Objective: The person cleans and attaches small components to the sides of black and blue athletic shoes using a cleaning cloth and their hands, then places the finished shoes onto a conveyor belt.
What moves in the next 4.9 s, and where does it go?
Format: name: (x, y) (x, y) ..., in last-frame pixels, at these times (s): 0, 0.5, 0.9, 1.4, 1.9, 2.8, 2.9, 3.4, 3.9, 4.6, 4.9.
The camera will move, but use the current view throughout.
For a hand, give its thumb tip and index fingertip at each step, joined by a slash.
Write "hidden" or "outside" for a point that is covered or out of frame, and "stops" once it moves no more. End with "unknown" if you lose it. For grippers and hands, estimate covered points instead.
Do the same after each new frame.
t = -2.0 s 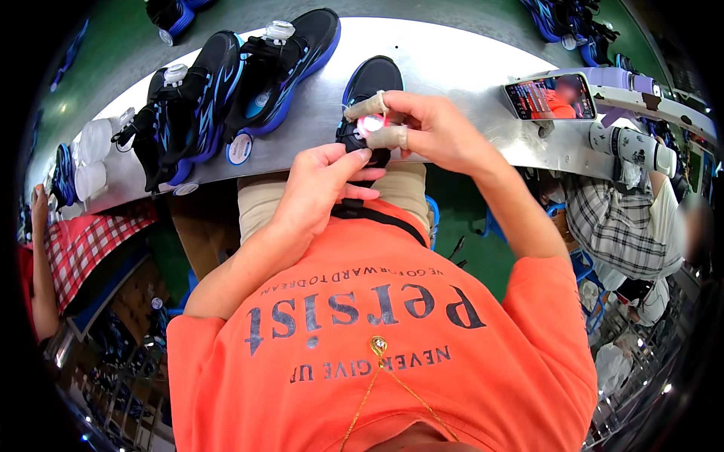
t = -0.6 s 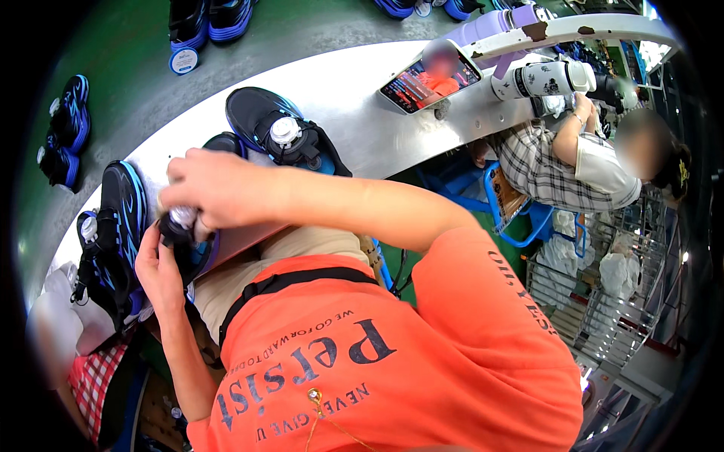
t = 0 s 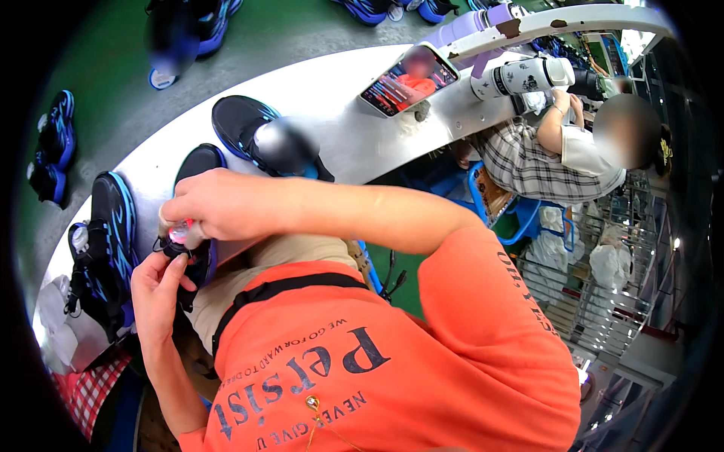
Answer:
black and blue athletic shoe: (266, 140) (266, 140) (266, 140) (266, 140) (266, 140) (266, 140) (236, 128) (218, 189) hidden hidden hidden
black and blue athletic shoe with tag: (195, 220) (199, 218) (201, 219) (195, 220) (197, 220) (195, 238) (184, 236) (158, 206) hidden hidden hidden
black and blue athletic shoe: (215, 23) (215, 23) (215, 23) (215, 23) (215, 23) (215, 23) (215, 23) (215, 23) (169, 28) (235, 175) (232, 189)
black and blue athletic shoe with tag: (170, 40) (170, 40) (170, 40) (170, 40) (170, 40) (170, 40) (170, 40) (170, 40) (127, 48) (180, 200) (162, 195)
left hand: (181, 258)/(186, 267) (199, 246)/(201, 254) (207, 251)/(214, 252) (213, 248)/(218, 251) (212, 245)/(219, 249) (209, 248)/(210, 215) (201, 248)/(182, 216) (179, 235)/(176, 222) (61, 151)/(62, 132) (180, 246)/(169, 224) (134, 223)/(133, 207)
right hand: (191, 239)/(177, 222) (202, 229)/(189, 208) (206, 237)/(185, 222) (213, 235)/(193, 215) (207, 226)/(199, 202) (210, 197)/(185, 178) (226, 159)/(203, 144) (204, 69)/(213, 44) (119, 99)/(131, 73) (233, 276)/(221, 258) (234, 292)/(216, 278)

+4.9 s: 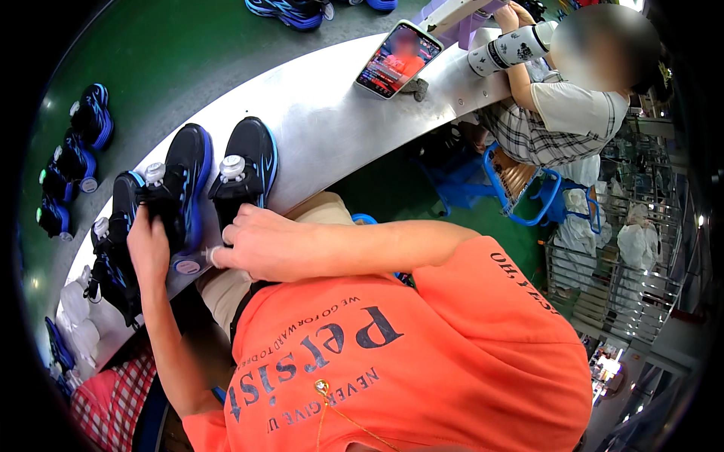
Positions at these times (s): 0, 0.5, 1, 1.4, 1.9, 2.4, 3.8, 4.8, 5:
black and blue athletic shoe: (243, 179) (250, 189) (255, 194) (245, 189) (242, 197) (256, 191) stops
left hand: (154, 216)/(153, 203) (214, 215)/(212, 196) (205, 214)/(209, 213) (244, 218)/(250, 227) (232, 233)/(254, 240) (250, 224)/(264, 234) (262, 228)/(277, 224) stops
right hand: (245, 271)/(228, 258) (278, 193)/(222, 186) (264, 211)/(240, 198) (249, 190)/(234, 183) (238, 218)/(229, 207) (253, 210)/(235, 198) (265, 214)/(239, 200) (251, 214)/(240, 193) (253, 218)/(237, 200)

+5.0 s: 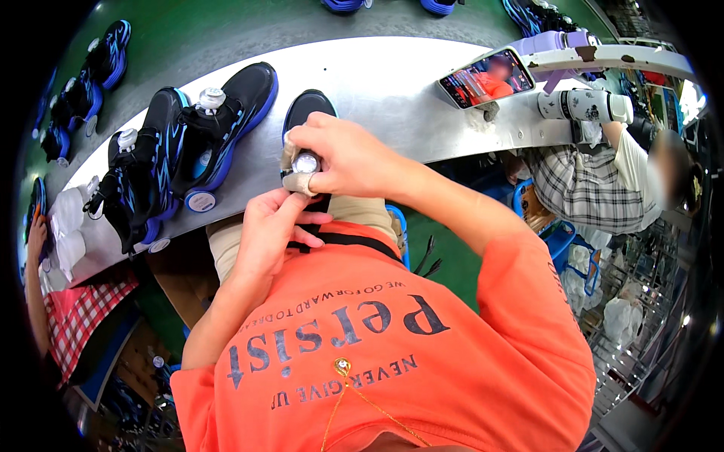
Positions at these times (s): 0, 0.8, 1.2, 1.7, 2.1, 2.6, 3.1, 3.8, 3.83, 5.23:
black and blue athletic shoe: (307, 153) (306, 148) (312, 162) (350, 94) stops
black and blue athletic shoe with tag: (226, 128) (226, 128) (226, 128) (228, 130) (255, 159) (276, 150) (263, 152) (265, 152) (264, 153) (268, 147)
left hand: (307, 188)/(317, 196) (308, 183)/(322, 190) (221, 189)/(232, 168) (205, 143)/(200, 129) (223, 170)/(224, 154) (245, 176)/(244, 184) (261, 192)/(270, 192) (274, 191)/(286, 194) stops
right hand: (300, 181)/(289, 157) (312, 173)/(295, 152) (323, 203)/(321, 138) (343, 112)/(302, 67) (278, 168)/(228, 126) (281, 162)/(258, 147) (270, 171)/(261, 150) (280, 168)/(264, 140) (278, 171)/(262, 144) (276, 168)/(266, 150)

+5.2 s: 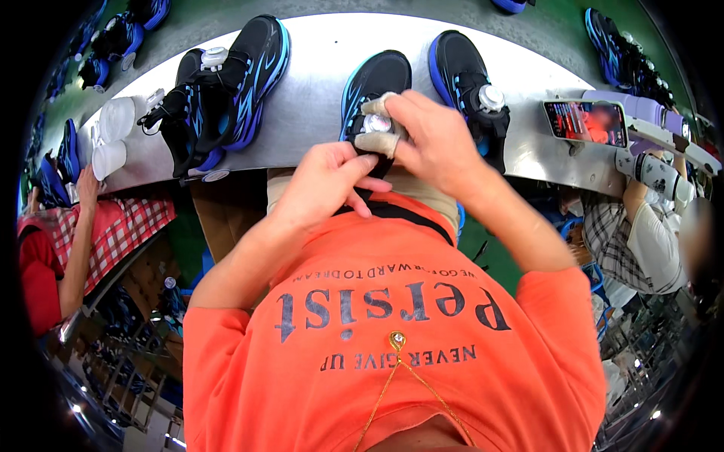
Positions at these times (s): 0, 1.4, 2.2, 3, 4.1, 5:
black and blue athletic shoe: (471, 96) (471, 96) (436, 81) outside outside outside
black and blue athletic shoe with tag: (374, 113) (377, 116) (369, 75) outside outside outside
black and blue athletic shoe: outside outside outside outside (415, 123) (417, 118)
black and blue athletic shoe with tag: outside outside outside outside (328, 52) (328, 52)
left hand: (374, 156)/(382, 167) (379, 153)/(384, 169) (398, 150)/(405, 125) outside (365, 117)/(367, 104) (397, 139)/(398, 151)
right hand: (381, 137)/(375, 116) (405, 139)/(398, 106) (459, 68)/(459, 57) outside (435, 139)/(408, 94) (416, 129)/(412, 101)

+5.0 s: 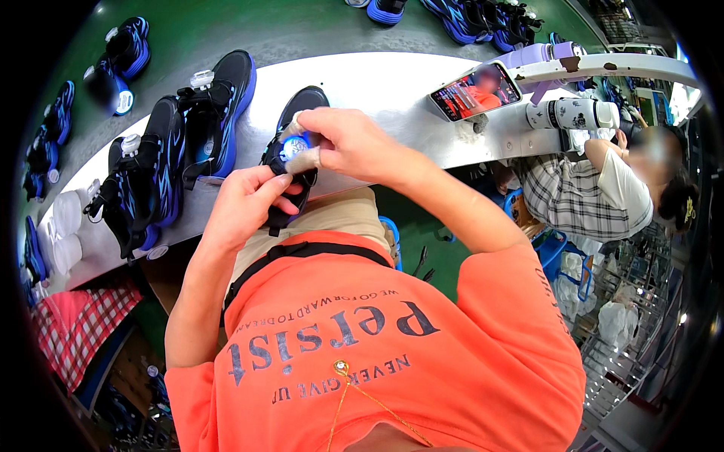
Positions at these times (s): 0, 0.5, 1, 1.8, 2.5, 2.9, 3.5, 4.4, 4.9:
black and blue athletic shoe: (294, 153) (295, 156) (290, 147) (285, 146) (283, 150) (290, 157) (298, 153) (295, 152) (334, 122)
left hand: (288, 177)/(295, 188) (292, 179)/(300, 186) (294, 186)/(306, 190) (290, 189)/(306, 196) (282, 183)/(303, 191) (283, 187)/(303, 195) (292, 185)/(309, 191) (290, 185)/(309, 194) (197, 132)/(194, 123)
right hand: (301, 162)/(291, 139) (303, 169)/(288, 135) (306, 169)/(290, 140) (303, 174)/(285, 149) (300, 173)/(279, 149) (304, 176)/(283, 158) (299, 181)/(288, 160) (299, 193)/(291, 145) (367, 147)/(354, 100)

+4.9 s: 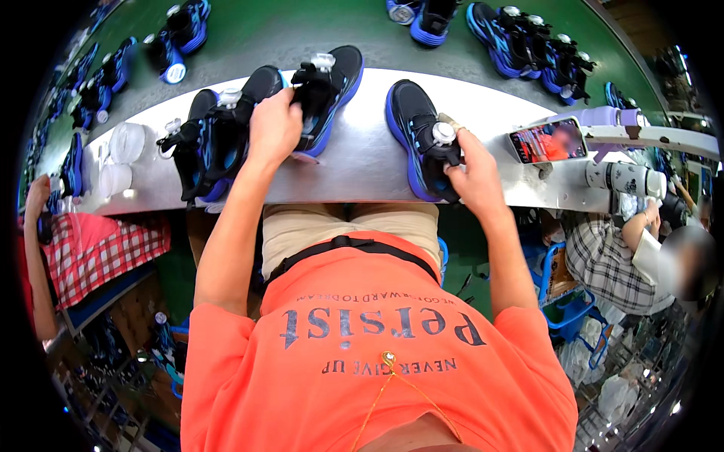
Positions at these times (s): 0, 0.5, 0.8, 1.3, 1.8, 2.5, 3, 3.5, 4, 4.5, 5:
black and blue athletic shoe with tag: (322, 99) (328, 151) (334, 147) (343, 148) (344, 146) (348, 147) (346, 146) (344, 147) (340, 154) (338, 163) (338, 163)
left hand: (295, 108)/(292, 100) (306, 139)/(307, 129) (301, 138)/(297, 138) (322, 172)/(316, 172) (328, 173)/(320, 175) (321, 175)/(318, 182) (317, 176)/(312, 183) (331, 174)/(321, 178) (350, 160)/(339, 135) (347, 179)/(337, 151) (321, 171)/(332, 151)
right hand: (448, 168)/(448, 123) (347, 157)/(327, 119) (342, 163)/(331, 131) (338, 159)/(333, 138) (340, 155)/(345, 135) (333, 160)/(330, 141) (326, 162)/(323, 144) (338, 157)/(325, 136) (351, 108)/(358, 86) (341, 121)/(338, 93) (348, 110)/(344, 90)

